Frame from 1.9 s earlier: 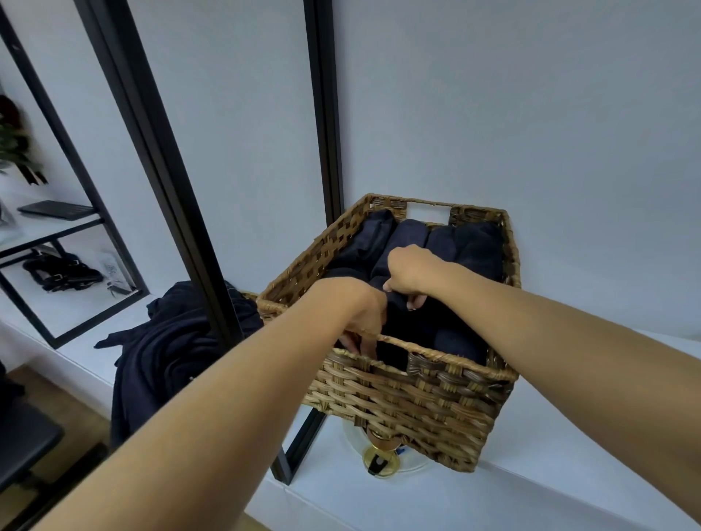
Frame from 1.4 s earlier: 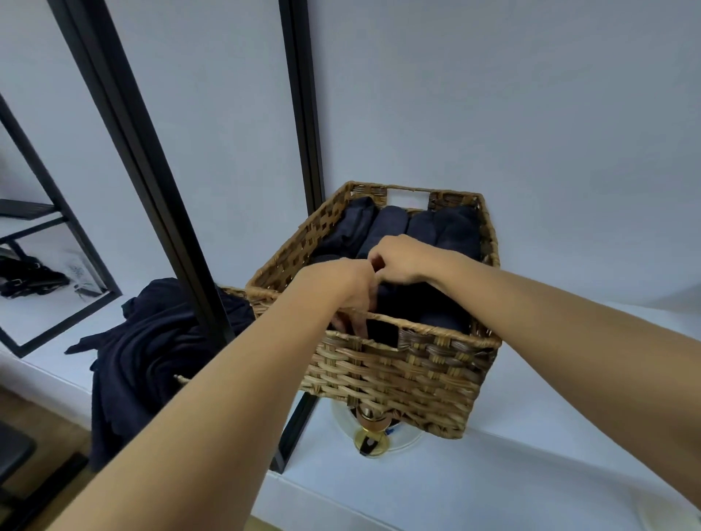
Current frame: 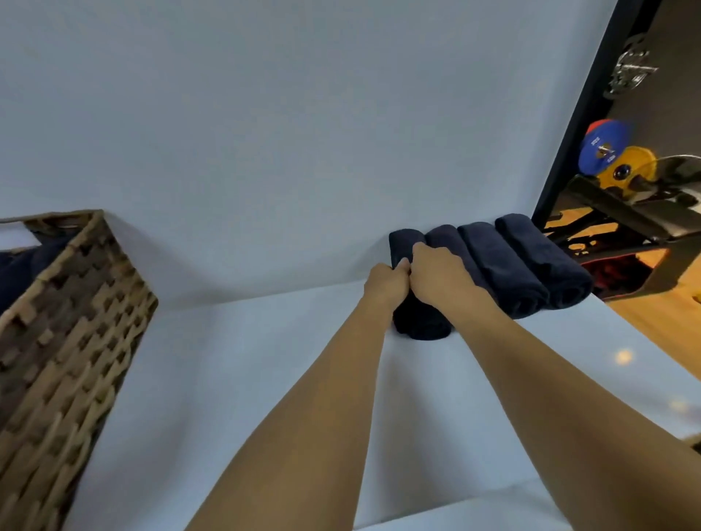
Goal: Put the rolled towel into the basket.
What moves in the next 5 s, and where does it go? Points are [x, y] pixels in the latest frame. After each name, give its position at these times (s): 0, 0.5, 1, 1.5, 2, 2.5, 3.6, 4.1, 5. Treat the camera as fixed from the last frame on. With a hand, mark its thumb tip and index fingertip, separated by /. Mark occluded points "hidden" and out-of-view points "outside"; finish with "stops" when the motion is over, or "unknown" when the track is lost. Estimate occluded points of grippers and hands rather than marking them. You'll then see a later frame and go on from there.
rolled navy towel: [416, 289] [337, 270] outside outside outside outside outside outside outside
rolled navy towel: [459, 258] [459, 258] [459, 258] [459, 258] [459, 258] [459, 258] [459, 258] [459, 258] [452, 285]
left hand: [406, 259]/[408, 280] [352, 229]/[343, 257] outside outside outside outside outside outside [446, 279]/[451, 280]
right hand: [417, 262]/[417, 263] [360, 231]/[364, 216] outside outside outside outside outside outside [459, 262]/[459, 258]

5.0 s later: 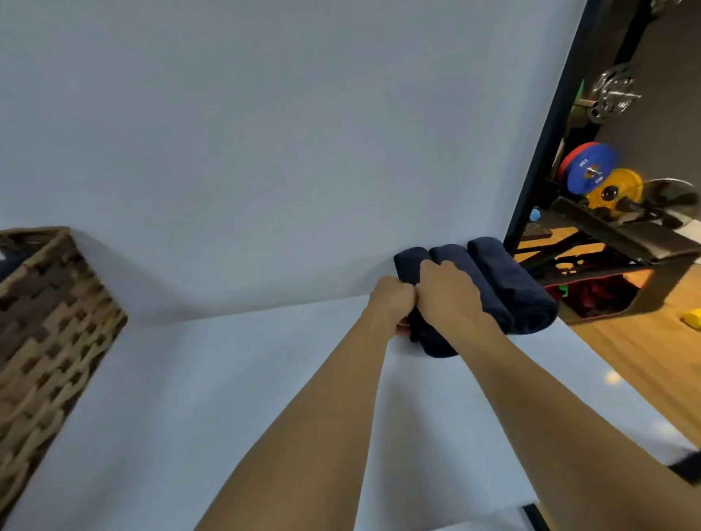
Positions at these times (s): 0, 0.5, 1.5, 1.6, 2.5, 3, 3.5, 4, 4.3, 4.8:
rolled navy towel: [423, 307] [396, 309] outside outside outside outside outside outside stops
rolled navy towel: [475, 282] [475, 282] [475, 282] [475, 282] [475, 282] [475, 282] [475, 282] [475, 282] [475, 282] [460, 294]
left hand: [411, 302]/[418, 303] [388, 292]/[393, 299] outside outside outside outside outside outside [178, 255]/[193, 257] [457, 279]/[451, 290]
right hand: [426, 285]/[427, 281] [386, 278]/[416, 264] outside outside outside outside outside outside [223, 235]/[225, 235] [473, 280]/[471, 273]

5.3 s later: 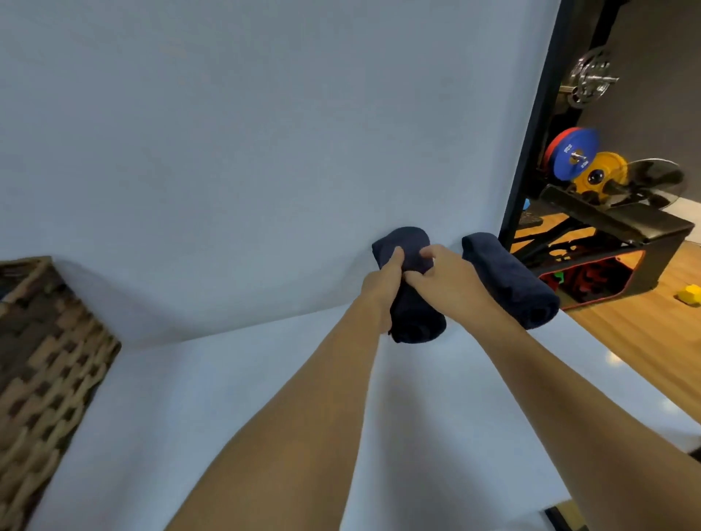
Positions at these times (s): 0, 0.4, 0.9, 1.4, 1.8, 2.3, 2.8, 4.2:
rolled navy towel: [411, 288] [108, 235] outside outside outside hidden hidden outside
rolled navy towel: [510, 279] [510, 279] [510, 279] [510, 279] [510, 279] [510, 279] [508, 281] outside
left hand: [409, 246]/[412, 276] [135, 165]/[147, 207] outside outside outside [389, 222]/[393, 235] [504, 271]/[486, 270] outside
right hand: [406, 270]/[419, 248] [152, 175]/[171, 162] outside outside [25, 233]/[22, 217] [402, 232]/[383, 232] [516, 263]/[521, 269] outside

